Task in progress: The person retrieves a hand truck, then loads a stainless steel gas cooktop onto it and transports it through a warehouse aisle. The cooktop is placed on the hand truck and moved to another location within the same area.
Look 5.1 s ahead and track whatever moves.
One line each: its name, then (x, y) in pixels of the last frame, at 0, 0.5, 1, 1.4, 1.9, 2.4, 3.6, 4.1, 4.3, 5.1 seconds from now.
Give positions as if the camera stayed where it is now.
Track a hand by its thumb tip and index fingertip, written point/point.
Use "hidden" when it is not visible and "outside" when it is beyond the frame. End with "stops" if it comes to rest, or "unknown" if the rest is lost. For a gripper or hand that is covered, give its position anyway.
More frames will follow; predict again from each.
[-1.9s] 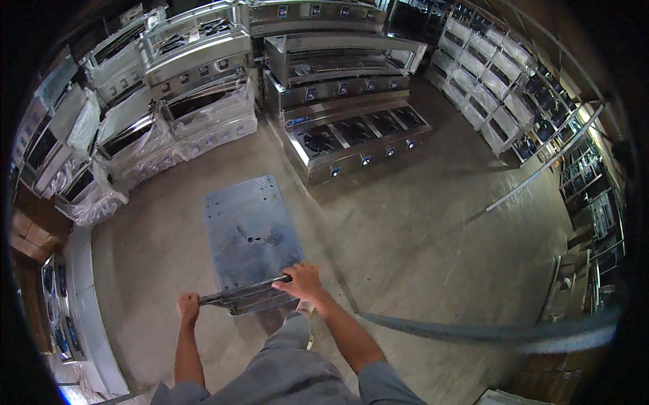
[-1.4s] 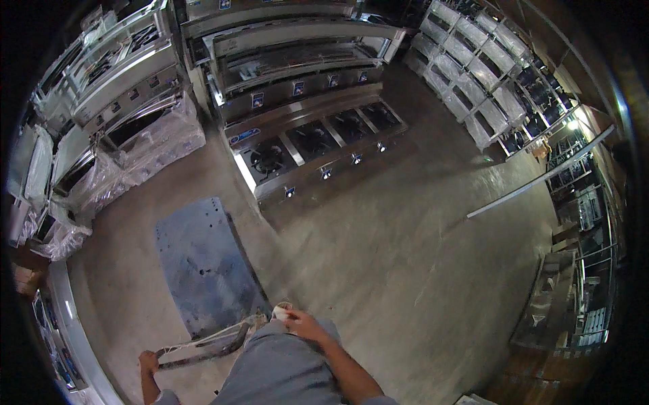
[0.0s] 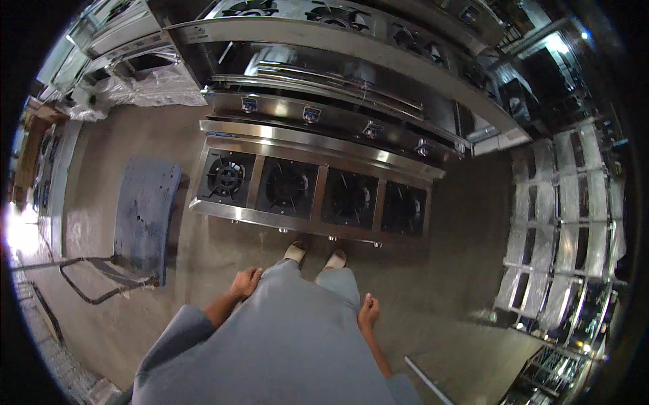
stainless steel four-burner gas cooktop: (319, 192) (319, 192) (319, 194) (321, 194) (322, 201) (324, 202) (335, 263) (289, 290) (260, 290) (132, 225)
left hand: (262, 267)/(257, 273) (279, 243)/(284, 244) (294, 226)/(299, 237) (298, 223)/(303, 229) (299, 229)/(302, 238) (292, 231)/(301, 244) (279, 291)/(294, 281) (201, 281)/(211, 272) (216, 285)/(227, 276) (121, 249)/(132, 238)
right hand: (364, 291)/(364, 296) (372, 215)/(380, 205) (337, 148)/(343, 135) (336, 149)/(343, 137) (341, 153)/(347, 143) (336, 154)/(342, 150) (377, 237)/(390, 234) (320, 285)/(347, 287) (251, 303)/(284, 304) (106, 202)/(117, 194)

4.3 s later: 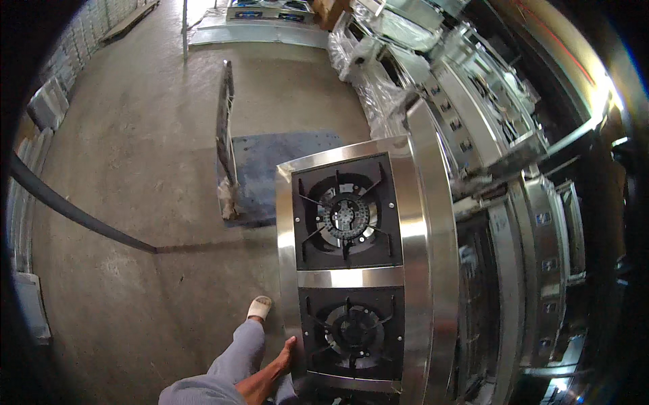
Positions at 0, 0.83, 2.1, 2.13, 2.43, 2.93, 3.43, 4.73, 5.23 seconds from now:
blue platform hand truck: (266, 174) (266, 174) (266, 174) (266, 174) (266, 174) (266, 174) (266, 174) (234, 174) (235, 172)
stainless steel four-burner gas cooktop: (355, 384) (325, 179) (308, 167) (307, 167) (312, 169) (316, 173) (322, 169) (296, 180) (297, 176)
left hand: (285, 319)/(295, 323) (261, 168)/(275, 179) (249, 176)/(259, 191) (249, 177)/(258, 192) (255, 171)/(261, 187) (261, 173)/(250, 182) (251, 112)/(260, 90) (214, 108)/(207, 87) (220, 111)/(212, 88)
right hand: outside (407, 208)/(415, 220) (366, 163)/(374, 177) (366, 164)/(374, 177) (367, 168)/(376, 182) (371, 168)/(377, 183) (368, 171)/(372, 179) (306, 348)/(295, 349) (302, 343)/(290, 344)

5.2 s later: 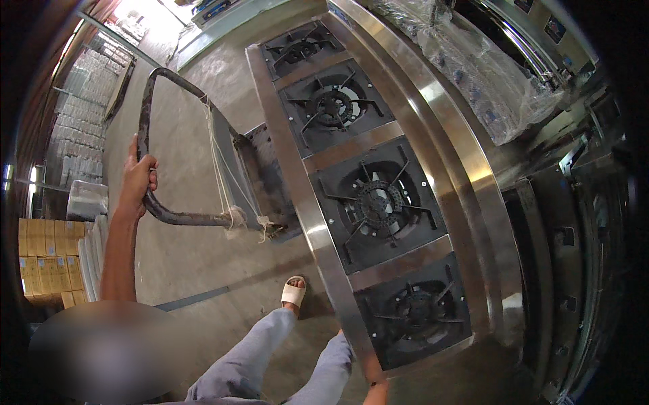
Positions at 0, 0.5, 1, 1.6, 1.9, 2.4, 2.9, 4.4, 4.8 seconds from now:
blue platform hand truck: (268, 180) (274, 175) (275, 175) (273, 182) (274, 177) (264, 164) stops
stainless steel four-burner gas cooktop: (353, 146) (362, 147) (365, 154) (360, 161) (363, 156) (363, 155) (358, 138) (363, 160) (363, 159)
left hand: (154, 159)/(138, 136) (153, 167)/(137, 145) (143, 201)/(129, 182) (143, 219)/(126, 196) (148, 218)/(129, 194) (151, 196)/(153, 145) (270, 130)/(300, 105) (289, 142)/(311, 125) (289, 141)/(308, 125)
right hand: (402, 355)/(390, 355) (439, 372)/(428, 365) (531, 313)/(528, 311) (520, 295)/(531, 293) (503, 266)/(527, 252) (366, 177)/(387, 181) (333, 177)/(373, 183) (336, 176)/(361, 198) (335, 176)/(364, 199)

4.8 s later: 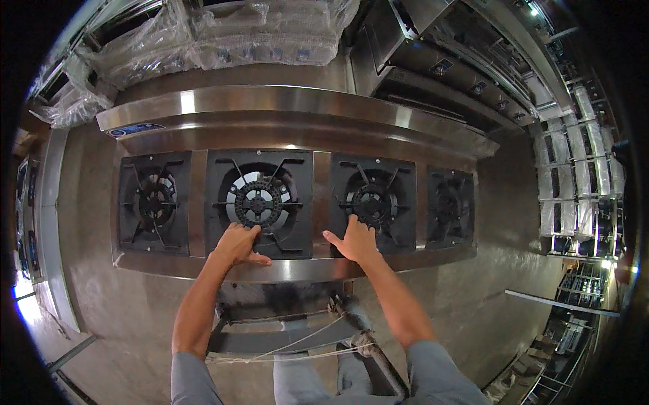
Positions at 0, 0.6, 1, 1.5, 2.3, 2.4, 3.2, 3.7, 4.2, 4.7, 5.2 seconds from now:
blue platform hand truck: (279, 296) (279, 296) (279, 296) (279, 296) (279, 296) (279, 296) (304, 294) (338, 305) (378, 331) (422, 318) (426, 337)
stainless steel four-burner gas cooktop: (321, 202) (323, 201) (322, 197) (320, 199) (319, 208) (319, 206) (334, 191) (361, 216) (400, 272) (432, 269) (438, 292)
left hand: (270, 266)/(253, 237) (274, 265)/(253, 241) (275, 266)/(252, 245) (274, 267)/(252, 245) (268, 271)/(248, 248) (268, 272)/(248, 249) (232, 391)/(215, 384) (233, 399)/(225, 400) outside (384, 403)/outside outside
right hand: (325, 235)/(352, 219) (329, 234)/(356, 217) (333, 231)/(355, 214) (331, 233)/(353, 216) (327, 243)/(350, 226) (327, 243)/(350, 226) (406, 392)/(413, 361) (407, 393)/(429, 368) (453, 360)/(466, 346) (486, 327)/(496, 310) (494, 323)/(498, 311)

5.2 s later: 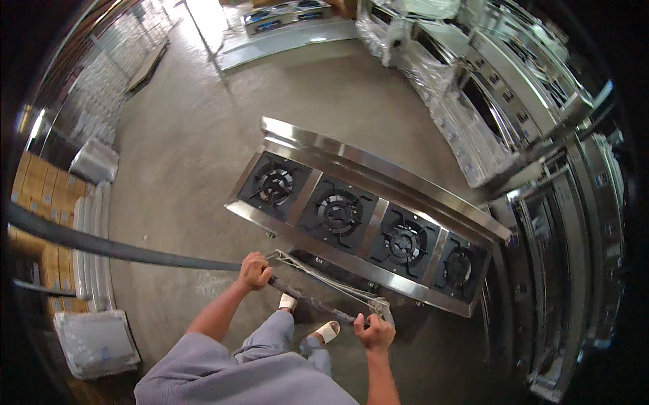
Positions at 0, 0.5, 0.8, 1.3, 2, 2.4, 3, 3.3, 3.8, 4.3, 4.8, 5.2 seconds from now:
blue platform hand truck: (333, 275) (317, 262) (303, 239) (309, 215) (331, 165) (302, 136) (225, 139) (191, 150) (148, 167) (103, 188) (92, 198) (89, 218)
stainless steel four-burner gas cooktop: (373, 228) (361, 213) (350, 196) (361, 185) (388, 157) (376, 138) (287, 143) (234, 151) (170, 161) (113, 184) (97, 194) (93, 213)
left hand: (271, 274)/(264, 275) (283, 211)/(278, 213) (284, 198)/(278, 199) (283, 165)/(280, 168) (299, 111)/(296, 112) (291, 82)/(285, 84) (239, 94)/(237, 97) (201, 109)/(203, 113) (152, 132)/(156, 135) (110, 150)/(113, 151) (95, 169)/(97, 169) (91, 188)/(93, 188)
right hand: (361, 318)/(369, 325) (370, 266)/(376, 278) (365, 258)/(369, 271) (350, 245)/(354, 258) (328, 187)/(329, 206) (282, 139)/(275, 160) (202, 154)/(208, 174) (175, 177)/(179, 193) (137, 200)/(139, 209) (92, 209)/(94, 218) (85, 222)/(90, 230) (87, 242)/(91, 248)

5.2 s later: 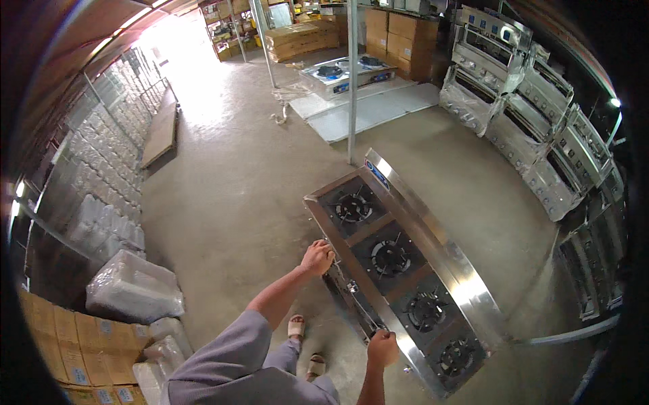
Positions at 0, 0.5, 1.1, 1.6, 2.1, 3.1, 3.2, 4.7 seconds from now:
blue platform hand truck: (353, 299) (341, 338) (364, 360) (381, 361) (397, 346) (403, 261) (403, 259) (383, 172)
stainless steel four-burner gas cooktop: (408, 283) (399, 311) (410, 323) (415, 319) (417, 297) (380, 215) (379, 213) (347, 148)
left hand: (332, 253)/(331, 253) (298, 304)/(301, 300) (283, 325)/(281, 325) (289, 337)/(288, 329) (325, 352)/(314, 361) (372, 301)/(370, 311) (373, 297)/(370, 307) (351, 206)/(353, 218)
right hand: (384, 332)/(384, 337) (366, 373)/(369, 375) (386, 385)/(387, 387) (421, 365)/(422, 367) (444, 338)/(444, 341) (441, 227)/(442, 230) (439, 223)/(441, 226) (401, 157)/(398, 149)

